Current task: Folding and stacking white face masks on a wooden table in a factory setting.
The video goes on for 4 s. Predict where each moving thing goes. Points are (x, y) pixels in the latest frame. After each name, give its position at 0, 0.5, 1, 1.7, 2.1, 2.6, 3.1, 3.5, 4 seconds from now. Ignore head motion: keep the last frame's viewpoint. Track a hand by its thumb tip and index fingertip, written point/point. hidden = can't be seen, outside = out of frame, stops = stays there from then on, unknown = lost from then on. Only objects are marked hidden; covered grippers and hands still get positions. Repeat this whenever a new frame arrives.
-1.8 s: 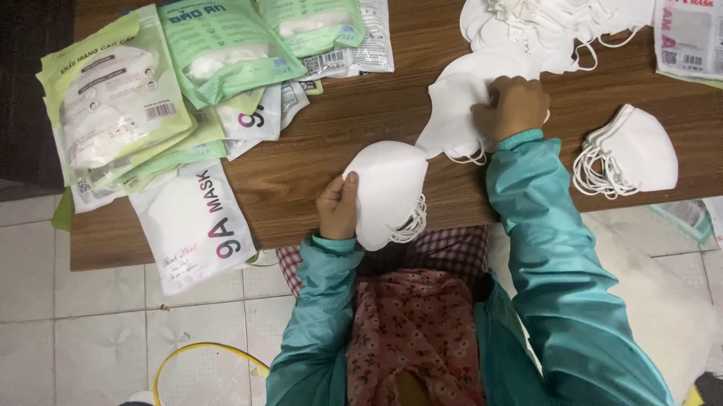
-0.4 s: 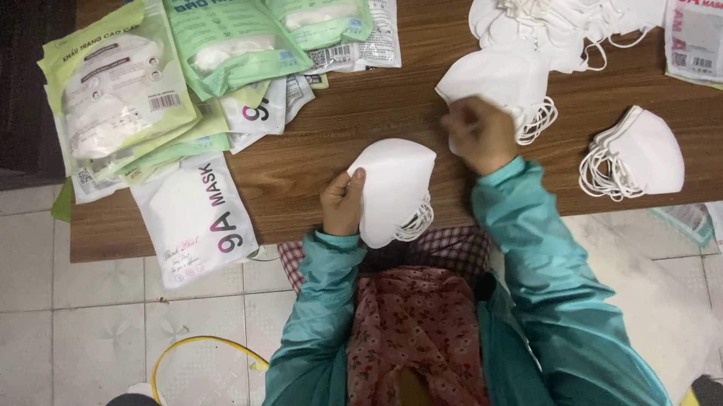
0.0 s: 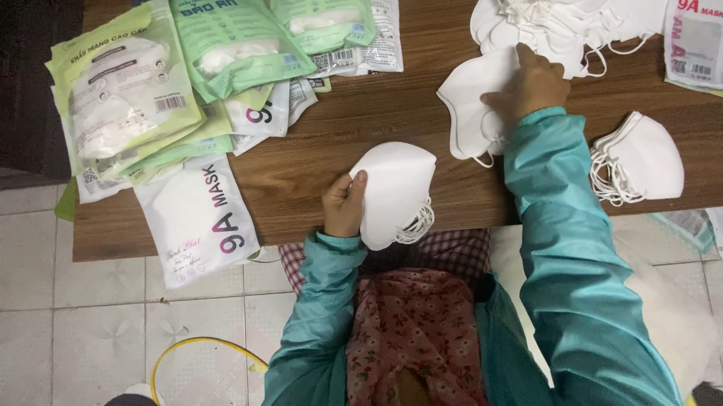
stack of white face masks: (395, 193) (396, 193) (384, 203) (394, 196) (395, 191) (395, 190) (383, 187) (390, 195) (278, 198)
white folded face mask: (474, 99) (473, 100) (415, 169) (396, 190) (395, 188) (394, 187) hidden hidden hidden
white folded face mask: hidden hidden hidden (479, 103) (479, 103) (480, 99) (450, 154) (403, 181) hidden
left hand: (362, 178)/(366, 174) (362, 177)/(367, 173) (356, 174)/(362, 172) (348, 177)/(363, 182) (360, 176)/(367, 175) (362, 176)/(367, 174) (362, 172)/(368, 168) (365, 183)/(370, 174) (252, 204)/(281, 166)
right hand: (487, 101)/(522, 45) (507, 77)/(508, 57) (445, 134)/(450, 125) (420, 158)/(424, 152) (485, 98)/(498, 81) (497, 87)/(514, 57) (481, 116)/(491, 104) (429, 152)/(436, 147) (391, 200)/(414, 149)

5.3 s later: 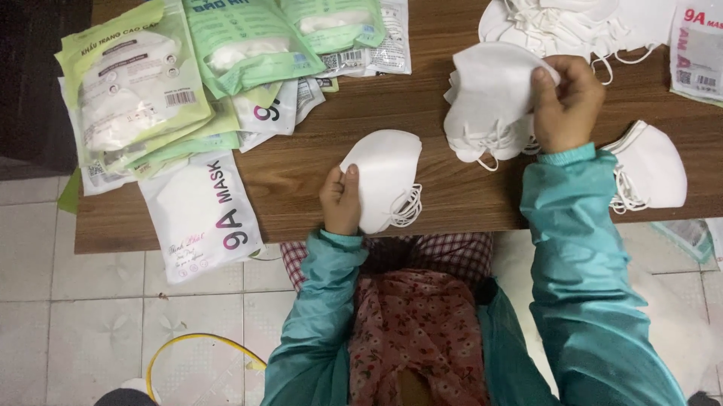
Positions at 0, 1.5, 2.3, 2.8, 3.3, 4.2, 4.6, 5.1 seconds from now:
white folded face mask: (495, 87) (392, 183) hidden hidden hidden hidden hidden hidden
white folded face mask: hidden (484, 98) (412, 170) (398, 179) (394, 186) stops
left hand: (353, 171)/(358, 166) (362, 175)/(366, 168) (356, 171)/(362, 167) (356, 170)/(361, 163) (346, 170)/(359, 166) (373, 180)/(371, 162) stops
right hand: (538, 74)/(541, 67) (498, 105)/(531, 61) (445, 141)/(450, 133) (426, 152)/(430, 147) (424, 156)/(427, 149) (489, 105)/(521, 62) (489, 105)/(521, 69) (509, 92)/(517, 77)

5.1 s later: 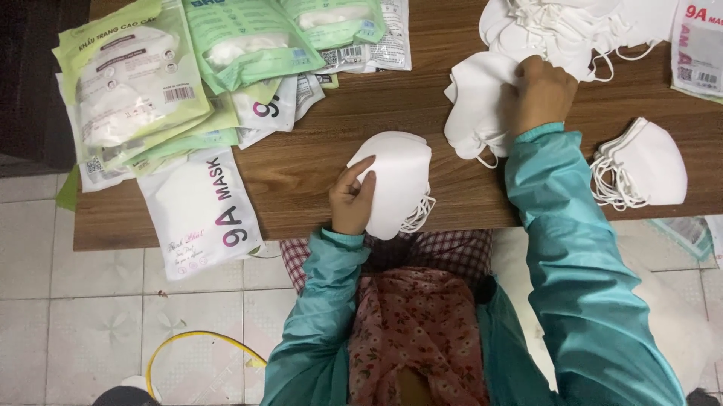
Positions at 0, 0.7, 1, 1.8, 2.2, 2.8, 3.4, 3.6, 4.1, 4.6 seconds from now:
white folded face mask: (483, 96) (496, 79) (497, 77) (399, 188) (399, 189) (399, 190) (399, 190) (398, 192) hidden hidden
white folded face mask: hidden hidden hidden hidden (481, 96) (484, 97) (484, 104) (479, 116) (407, 186) (402, 190)
left hand: (374, 178)/(373, 160) (373, 179)/(371, 160) (368, 173)/(369, 160) (362, 172)/(365, 164) (366, 174)/(367, 164) (368, 175)/(368, 165) (368, 174)/(368, 165) (367, 172)/(368, 168) (361, 170)/(371, 166) (367, 173)/(372, 166)
right hand: (512, 89)/(521, 74) (539, 67)/(543, 57) (538, 78)/(558, 51) (486, 91)/(496, 74) (490, 100)/(524, 49) (516, 76)/(523, 57) (534, 74)/(534, 71) (516, 90)/(518, 85) (437, 151)/(434, 146) (426, 146)/(426, 142)

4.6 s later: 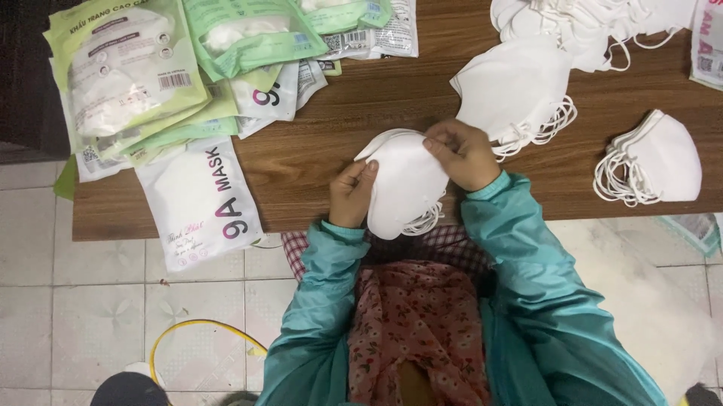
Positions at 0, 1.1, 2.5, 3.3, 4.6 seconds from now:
white folded face mask: hidden (487, 95) (404, 183) (404, 185) hidden
white folded face mask: hidden hidden hidden (487, 96) (413, 176)
right hand: (430, 138)/(430, 133) (497, 95)/(523, 60) (419, 150)/(425, 139) (503, 103)/(525, 72) (429, 158)/(439, 147)

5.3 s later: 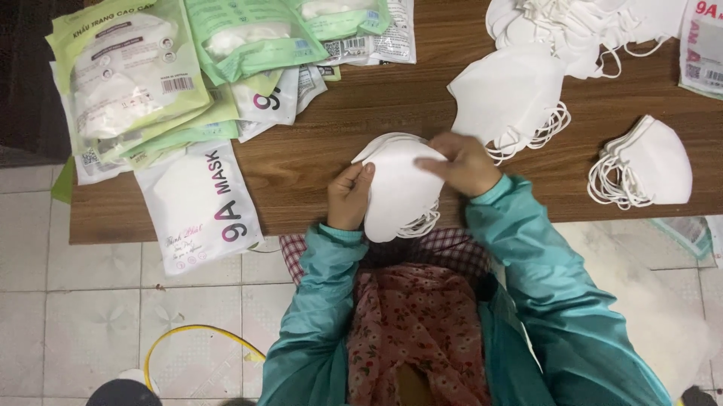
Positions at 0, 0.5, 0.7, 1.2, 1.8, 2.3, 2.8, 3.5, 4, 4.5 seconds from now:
stack of white face masks: (399, 186) (399, 185) (399, 186) (392, 184) (398, 188) (397, 186) (398, 181) (392, 174) (402, 142) (419, 125)
white folded face mask: hidden (482, 97) (482, 98) (475, 112) (398, 184) (396, 181) (397, 177) (392, 171) (400, 138) (418, 124)
white folded face mask: hidden hidden hidden hidden hidden hidden (518, 108) (518, 108) (498, 109) (479, 101)
left hand: (365, 166)/(372, 161) (370, 169)/(370, 163) (371, 169)/(371, 163) (366, 166)/(366, 162) (366, 168)/(368, 164) (365, 167)/(365, 162) (364, 160)/(367, 156) (362, 155)/(364, 154) (373, 124)/(366, 120) (405, 89)/(396, 91)
right hand: (421, 160)/(430, 152) (494, 105)/(518, 67) (492, 106)/(517, 68) (498, 111)/(510, 100) (417, 165)/(425, 156) (426, 156)/(427, 147) (424, 146)/(426, 141) (416, 132)/(414, 133) (503, 65)/(511, 41) (491, 86)/(502, 62)

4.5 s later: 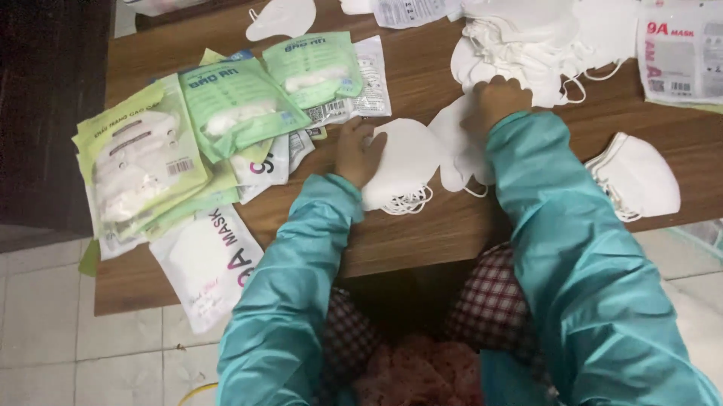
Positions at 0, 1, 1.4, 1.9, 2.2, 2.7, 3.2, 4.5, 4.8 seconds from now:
stack of white face masks: (400, 165) (381, 141) (386, 157) (386, 157) (385, 158) (380, 155) (389, 166) stops
white folded face mask: (458, 138) (384, 139) (389, 154) (388, 153) (387, 155) (382, 152) hidden hidden hidden
white folded face mask: hidden (456, 166) (463, 141) (465, 142) (462, 142) (453, 133) (402, 160) (389, 158) (388, 160)
left hand: (382, 133)/(375, 133) (342, 121)/(348, 110) (357, 138)/(362, 126) (357, 140)/(362, 127) (359, 141)/(363, 131) (357, 140)/(360, 126) (373, 144)/(378, 133) stops
right hand: (470, 120)/(480, 95) (467, 150)/(457, 117) (488, 126)/(482, 92) (485, 118)/(485, 113) (483, 128)/(479, 106) (481, 119)/(474, 90) (434, 147)/(429, 129) (471, 145)/(481, 106) (473, 147)/(482, 90)

